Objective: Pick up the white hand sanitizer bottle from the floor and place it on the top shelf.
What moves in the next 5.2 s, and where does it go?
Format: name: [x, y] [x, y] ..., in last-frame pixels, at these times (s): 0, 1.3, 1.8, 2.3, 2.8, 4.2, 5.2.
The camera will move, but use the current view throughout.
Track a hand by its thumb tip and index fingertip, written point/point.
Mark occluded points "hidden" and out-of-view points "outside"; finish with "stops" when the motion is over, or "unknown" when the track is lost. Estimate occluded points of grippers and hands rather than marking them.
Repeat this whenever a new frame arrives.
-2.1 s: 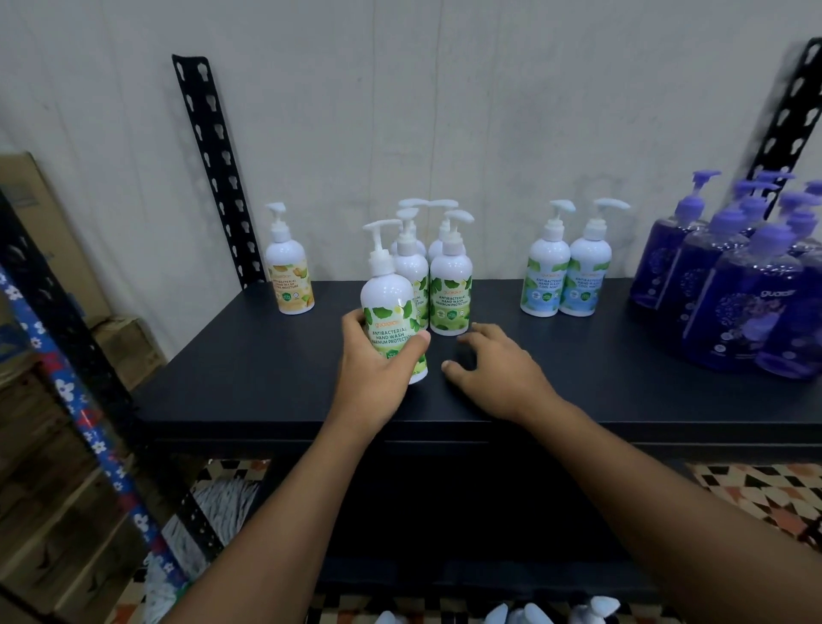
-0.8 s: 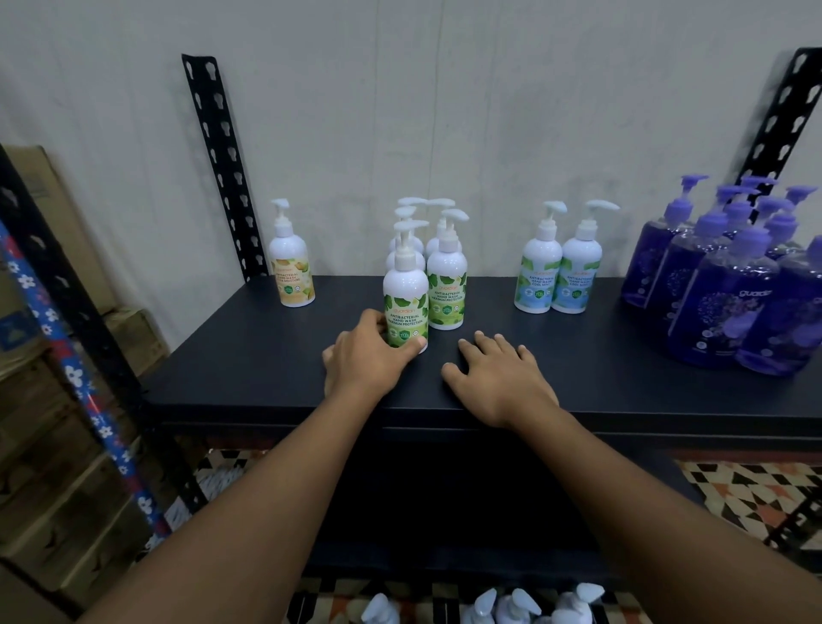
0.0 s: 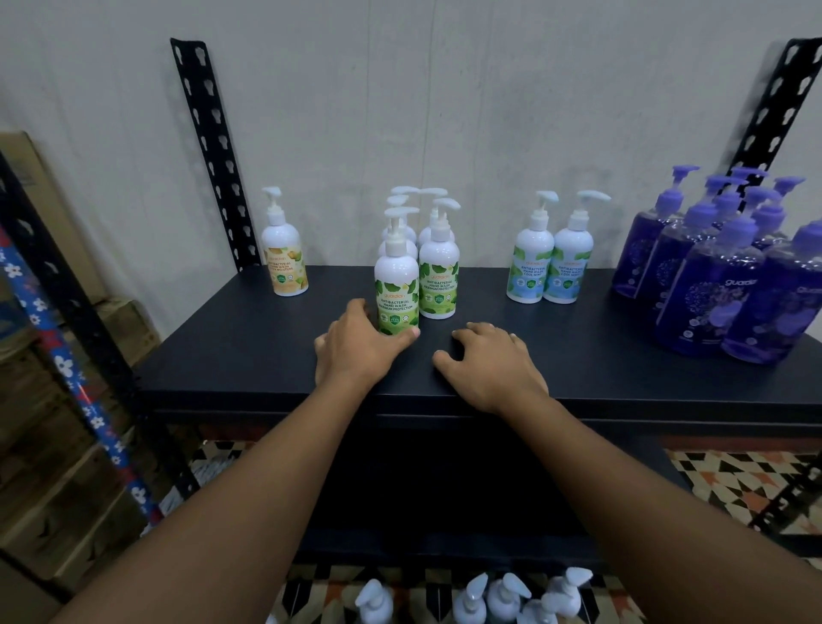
white pump bottle with blue label: hidden outside outside outside [374, 583] [379, 371] [355, 346]
white pump bottle with green label: hidden outside outside outside [480, 529] [463, 326] [441, 298]
left hand: [418, 323]/[365, 302] outside outside outside [395, 533]/[393, 522] [393, 355]/[402, 351] [363, 328]/[376, 322]
right hand: [440, 348]/[453, 338] outside outside outside [460, 510]/[460, 488] [435, 349]/[462, 306] [424, 328]/[453, 297]

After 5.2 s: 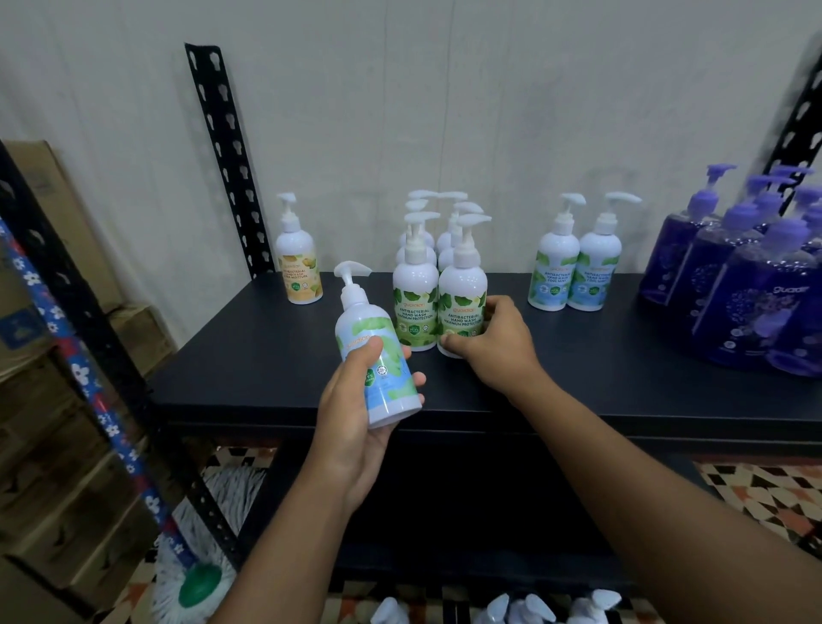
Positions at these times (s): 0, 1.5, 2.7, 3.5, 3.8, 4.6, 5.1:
white pump bottle with blue label: [375, 360] [579, 321] [569, 285] stops
left hand: [382, 340]/[396, 333] [605, 339]/[569, 296] [579, 322]/[543, 290] [573, 407]/[542, 375] outside/[468, 596] outside outside
right hand: [443, 338]/[473, 305] [605, 348]/[605, 328] [609, 349]/[606, 329] [620, 417]/[611, 419] [544, 596]/[535, 600] outside outside

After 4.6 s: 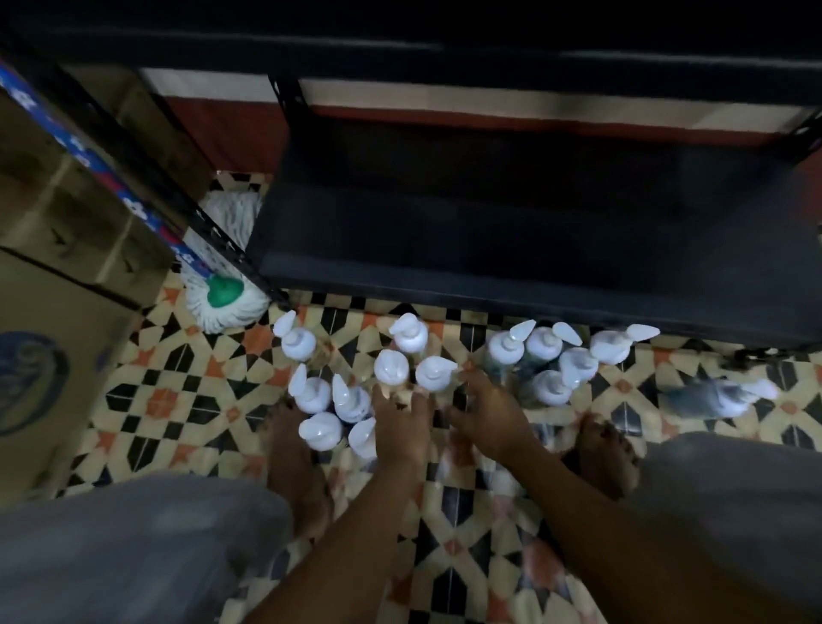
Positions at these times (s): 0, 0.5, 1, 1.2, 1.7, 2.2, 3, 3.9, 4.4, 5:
white pump bottle with yellow label: [392, 369] [392, 364] [409, 373] [421, 376] [373, 215] [307, 249] [332, 223] outside outside outside
white pump bottle with yellow label: [434, 374] [435, 373] [482, 392] [499, 384] [611, 252] [606, 181] [652, 206] hidden outside outside
left hand: [416, 385]/[383, 379] [404, 361]/[375, 360] [425, 373]/[401, 370] [434, 376]/[419, 382] outside/[370, 118] outside/[376, 152] [460, 244]/[327, 162] outside outside outside
right hand: [442, 413]/[446, 389] [422, 395]/[434, 361] [468, 409]/[484, 374] [478, 403]/[500, 375] [589, 192]/[555, 164] outside/[506, 112] [537, 261]/[517, 158] outside outside outside

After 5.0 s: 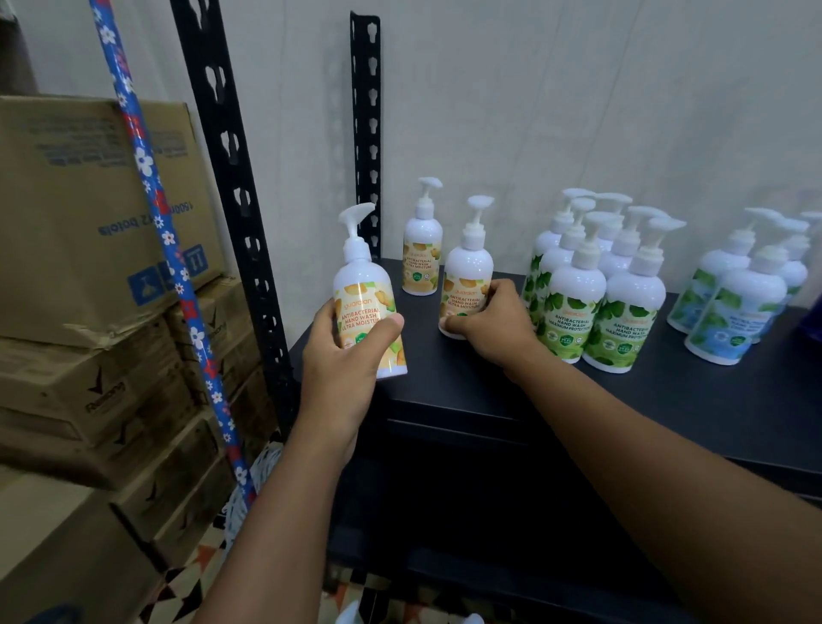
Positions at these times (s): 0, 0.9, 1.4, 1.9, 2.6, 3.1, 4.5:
white pump bottle with yellow label: [369, 315] [370, 308] [373, 309] [409, 300] [413, 301] [419, 274] [477, 301]
white pump bottle with yellow label: [465, 288] [460, 257] stops
left hand: [401, 316]/[365, 296] [403, 311]/[365, 291] [408, 313]/[373, 293] [440, 316]/[397, 285] [429, 353]/[392, 309] [431, 313]/[400, 288] [496, 450]/[463, 413]
right hand: [440, 322]/[478, 292] [441, 286]/[469, 265] [439, 303]/[471, 281] [457, 339]/[464, 324] [462, 340]/[467, 331] [456, 341]/[462, 318] [649, 557]/[637, 562]

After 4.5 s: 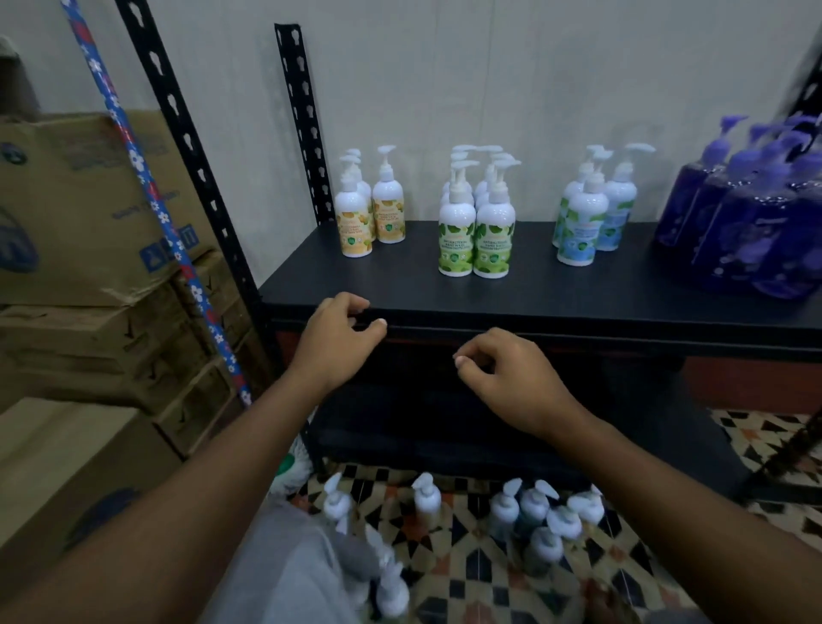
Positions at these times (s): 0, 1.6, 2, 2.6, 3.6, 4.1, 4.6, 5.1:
white pump bottle with green label: hidden [353, 593] [353, 593] [352, 579] [426, 393] [443, 405] [443, 359] [426, 273]
white pump bottle with green label: hidden [393, 597] [393, 597] [390, 603] [501, 382] [518, 396] [522, 355] [499, 252]
left hand: [382, 317]/[366, 301] [354, 590]/[332, 585] [341, 602]/[315, 602] [367, 587]/[348, 560] [442, 357]/[441, 359] [427, 364]/[461, 379] [459, 360]/[462, 351] [433, 265]/[440, 262]
right hand: [459, 357]/[457, 363] [431, 556]/[439, 552] [422, 526]/[448, 517] outside/[394, 596] [487, 374]/[486, 370] [518, 364]/[488, 380] [497, 369]/[509, 346] [477, 262]/[490, 245]

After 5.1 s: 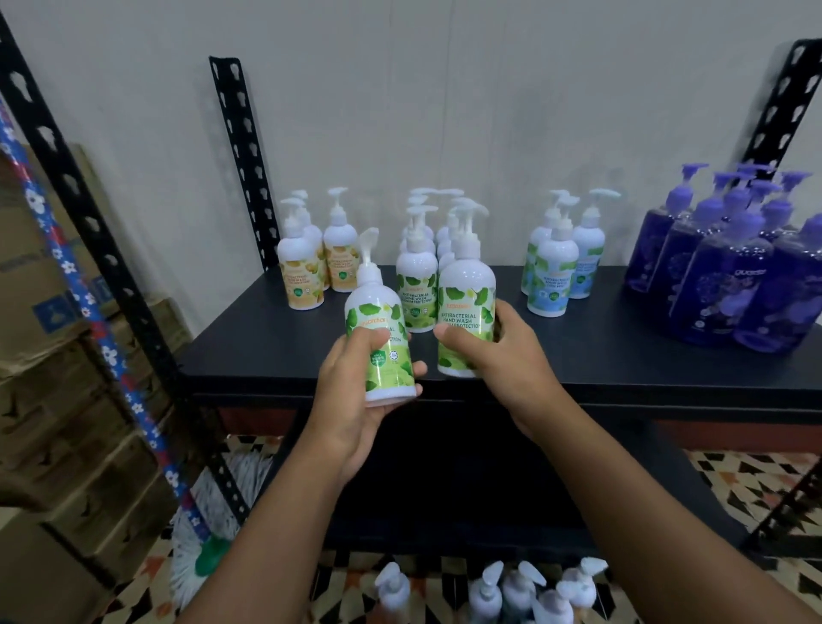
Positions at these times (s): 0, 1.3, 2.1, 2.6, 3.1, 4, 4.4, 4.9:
white pump bottle with green label: [379, 341] [384, 353] [393, 327] [414, 317] [415, 309] [414, 307] [414, 307] hidden
left hand: [385, 333]/[396, 325] [390, 346]/[400, 335] [409, 326]/[397, 310] [437, 335]/[406, 290] [421, 343]/[401, 316] [349, 477]/[345, 465] outside outside
right hand: [439, 327]/[454, 306] [446, 343]/[476, 308] [469, 351]/[492, 325] [470, 357]/[487, 333] [468, 359]/[486, 333] [443, 443]/[449, 455] outside outside

